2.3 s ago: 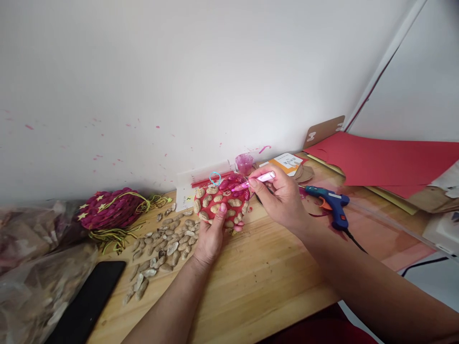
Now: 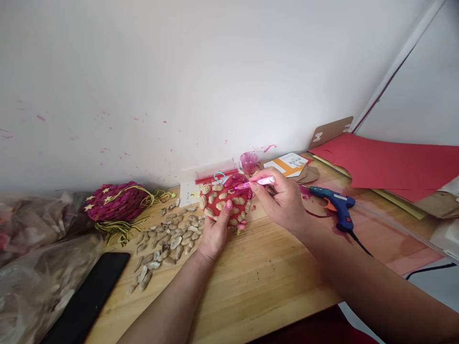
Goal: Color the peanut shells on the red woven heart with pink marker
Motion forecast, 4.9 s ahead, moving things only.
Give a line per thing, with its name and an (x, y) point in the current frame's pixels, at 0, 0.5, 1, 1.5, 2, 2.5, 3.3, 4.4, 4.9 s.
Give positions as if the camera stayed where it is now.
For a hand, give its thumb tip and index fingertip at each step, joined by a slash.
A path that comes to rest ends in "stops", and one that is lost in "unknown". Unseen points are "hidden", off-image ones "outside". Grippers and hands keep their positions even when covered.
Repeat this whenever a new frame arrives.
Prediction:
pink marker: (255, 183) (255, 182) (256, 182) (256, 183) (255, 183) (258, 182) (252, 188) (243, 196) (242, 196)
right hand: (251, 183)/(252, 184) (252, 183)/(253, 183) (253, 180)/(255, 181) (252, 182)/(253, 183) (253, 182)/(254, 182) (253, 180)/(255, 182) (249, 188)/(249, 189) (241, 197)/(240, 200) (240, 198)/(239, 201)

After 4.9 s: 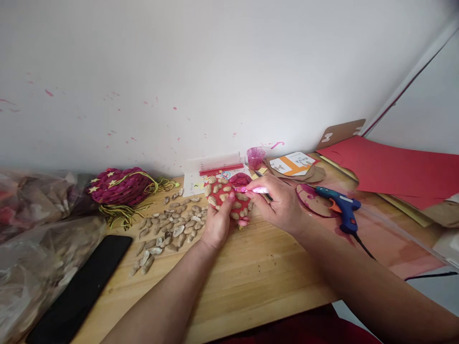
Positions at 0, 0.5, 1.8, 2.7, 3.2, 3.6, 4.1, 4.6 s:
left hand: (240, 191)/(236, 192) (237, 190)/(233, 192) (230, 192)/(234, 190) stops
right hand: (249, 191)/(247, 194) (251, 188)/(249, 191) (252, 185)/(253, 185) stops

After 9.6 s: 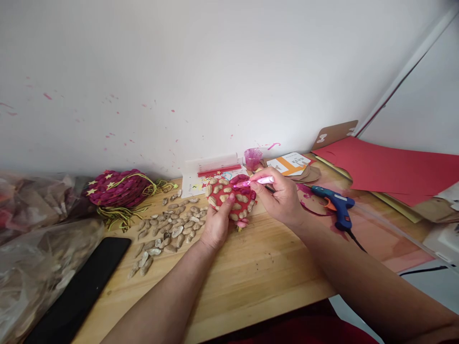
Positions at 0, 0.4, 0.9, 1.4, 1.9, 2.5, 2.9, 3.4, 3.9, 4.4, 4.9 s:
red heart with peanut shells: (232, 196) (231, 196) (229, 196) (230, 196) (233, 198) (234, 197) (234, 197) (235, 197) (235, 197) (230, 193) (223, 188)
pink marker: (255, 182) (251, 187) (250, 189) (250, 189) (252, 186) (253, 186) (258, 181) (257, 180) (258, 180) (267, 171) (269, 145)
right hand: (252, 182)/(252, 183) (249, 186)/(249, 189) (247, 189)/(247, 191) (247, 189)/(247, 191) (250, 185)/(250, 187) (251, 185)/(251, 187) (256, 179)/(256, 181) (256, 177)/(257, 180) (257, 175)/(258, 177) (264, 168)/(264, 169) (267, 141)/(265, 144)

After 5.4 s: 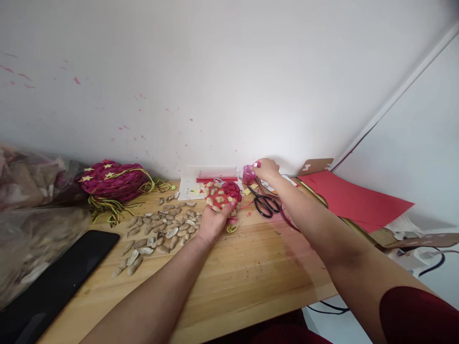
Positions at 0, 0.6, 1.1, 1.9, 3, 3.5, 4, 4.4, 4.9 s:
red heart with peanut shells: (223, 196) (225, 194) (227, 196) (231, 201) stops
pink marker: (255, 166) (255, 165) (263, 177) (252, 195) stops
left hand: (238, 201)/(232, 199) (236, 199)/(232, 201) (241, 203)/(235, 203) (243, 208)/(239, 214) stops
right hand: (250, 168)/(253, 169) (250, 166)/(252, 168) (262, 169)/(265, 174) (249, 195)/(250, 195) stops

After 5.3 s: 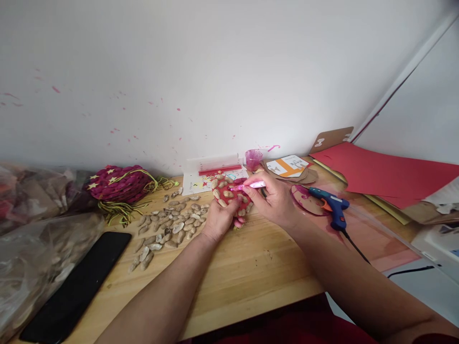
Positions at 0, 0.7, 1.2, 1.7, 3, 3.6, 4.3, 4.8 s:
pink marker: (248, 185) (250, 184) (250, 182) (249, 182) (257, 178) (256, 178) (255, 179) (253, 180)
right hand: (245, 186)/(245, 188) (247, 183)/(249, 185) (249, 182)/(250, 183) (249, 182)/(250, 183) (254, 177)/(255, 178) stops

